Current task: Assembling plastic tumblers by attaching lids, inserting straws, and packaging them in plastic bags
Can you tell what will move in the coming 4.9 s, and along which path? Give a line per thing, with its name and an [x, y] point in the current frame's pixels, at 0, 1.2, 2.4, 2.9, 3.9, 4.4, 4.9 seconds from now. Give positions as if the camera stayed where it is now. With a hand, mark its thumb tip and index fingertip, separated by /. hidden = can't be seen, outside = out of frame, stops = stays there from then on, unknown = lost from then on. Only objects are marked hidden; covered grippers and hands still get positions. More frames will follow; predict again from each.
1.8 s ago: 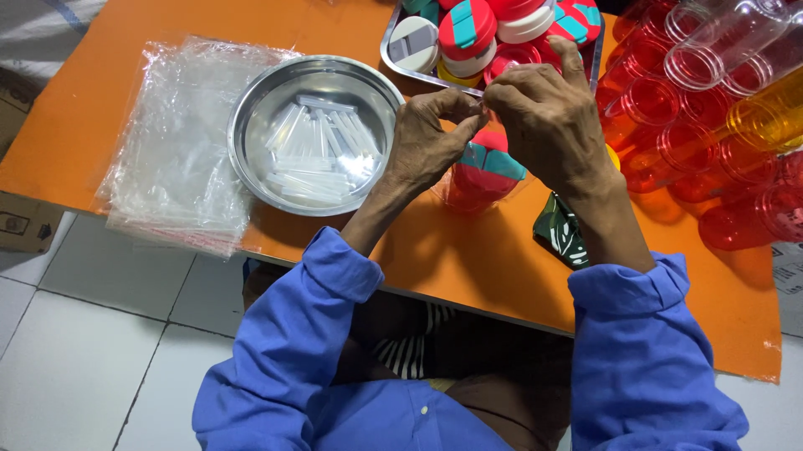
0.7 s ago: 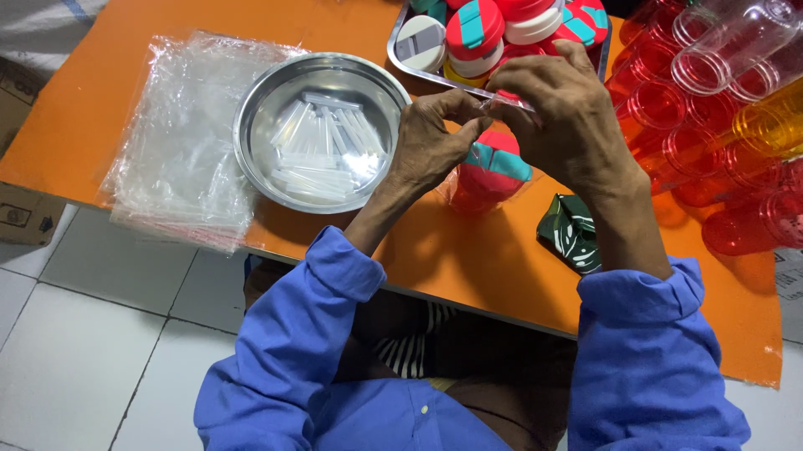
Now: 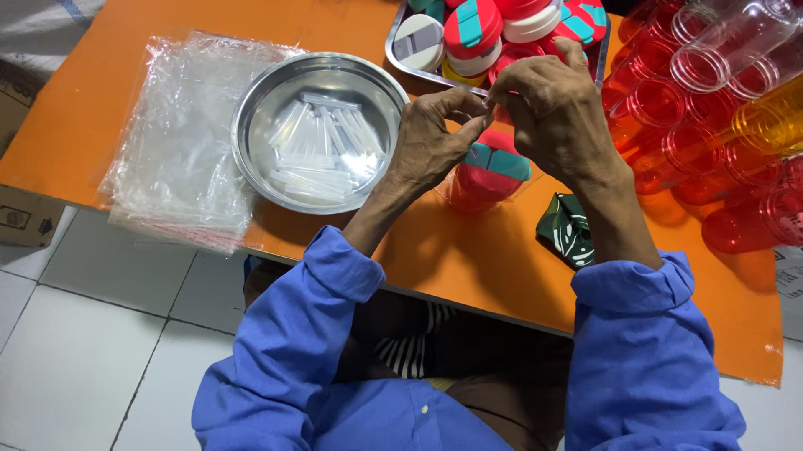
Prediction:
clear plastic bag: [487, 150] [490, 148] [494, 146] [494, 147] stops
left hand: [485, 116]/[488, 119] [488, 105]/[483, 116] [493, 91]/[490, 91] [489, 90]/[486, 95] [489, 83]/[490, 87] [469, 170]/[466, 105] [473, 157]/[471, 122]
right hand: [505, 91]/[496, 101] [520, 97]/[514, 91] [545, 101]/[539, 93] [546, 90]/[539, 104] [604, 84]/[576, 98] [557, 199]/[564, 137] [526, 170]/[532, 141]

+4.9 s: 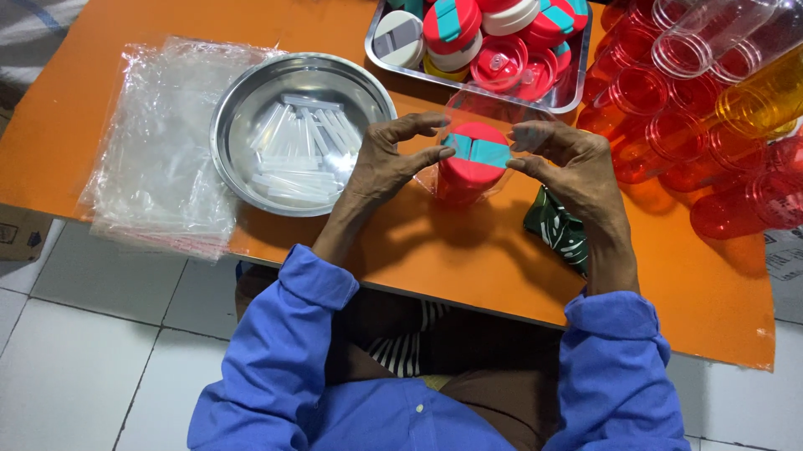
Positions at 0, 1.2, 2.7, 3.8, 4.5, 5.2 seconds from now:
clear plastic bag: [479, 142] [477, 144] [476, 144] [473, 147] [470, 150] [468, 157]
left hand: [454, 152]/[451, 117] [443, 136]/[450, 125] [480, 152]/[462, 116] [474, 140]/[467, 116] [474, 135]/[471, 122] [465, 140]/[463, 123]
right hand: [507, 163]/[512, 134] [524, 147]/[518, 130] [484, 172]/[501, 105] [496, 144]/[489, 123] [480, 148]/[483, 114] [499, 147]/[499, 136]

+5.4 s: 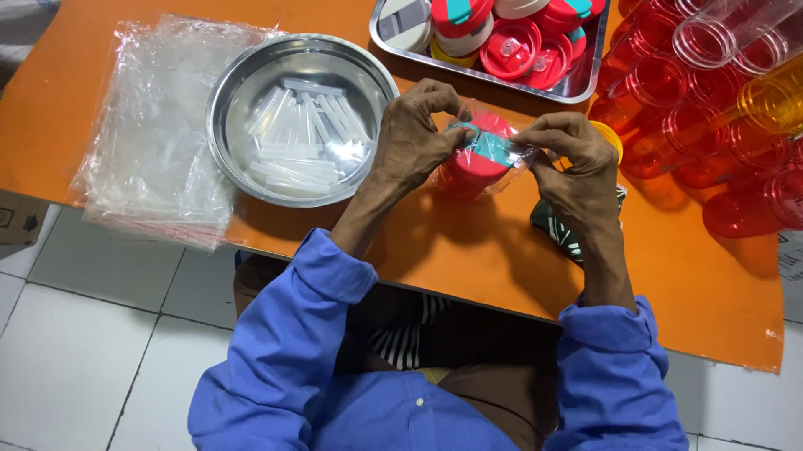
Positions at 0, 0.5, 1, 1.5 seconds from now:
left hand: [470, 135]/[465, 120] [465, 128]/[466, 120] [457, 130]/[458, 128] [455, 117]/[439, 144]
right hand: [521, 150]/[514, 139] [524, 154]/[519, 145] [535, 160]/[529, 153] [551, 160]/[524, 155]

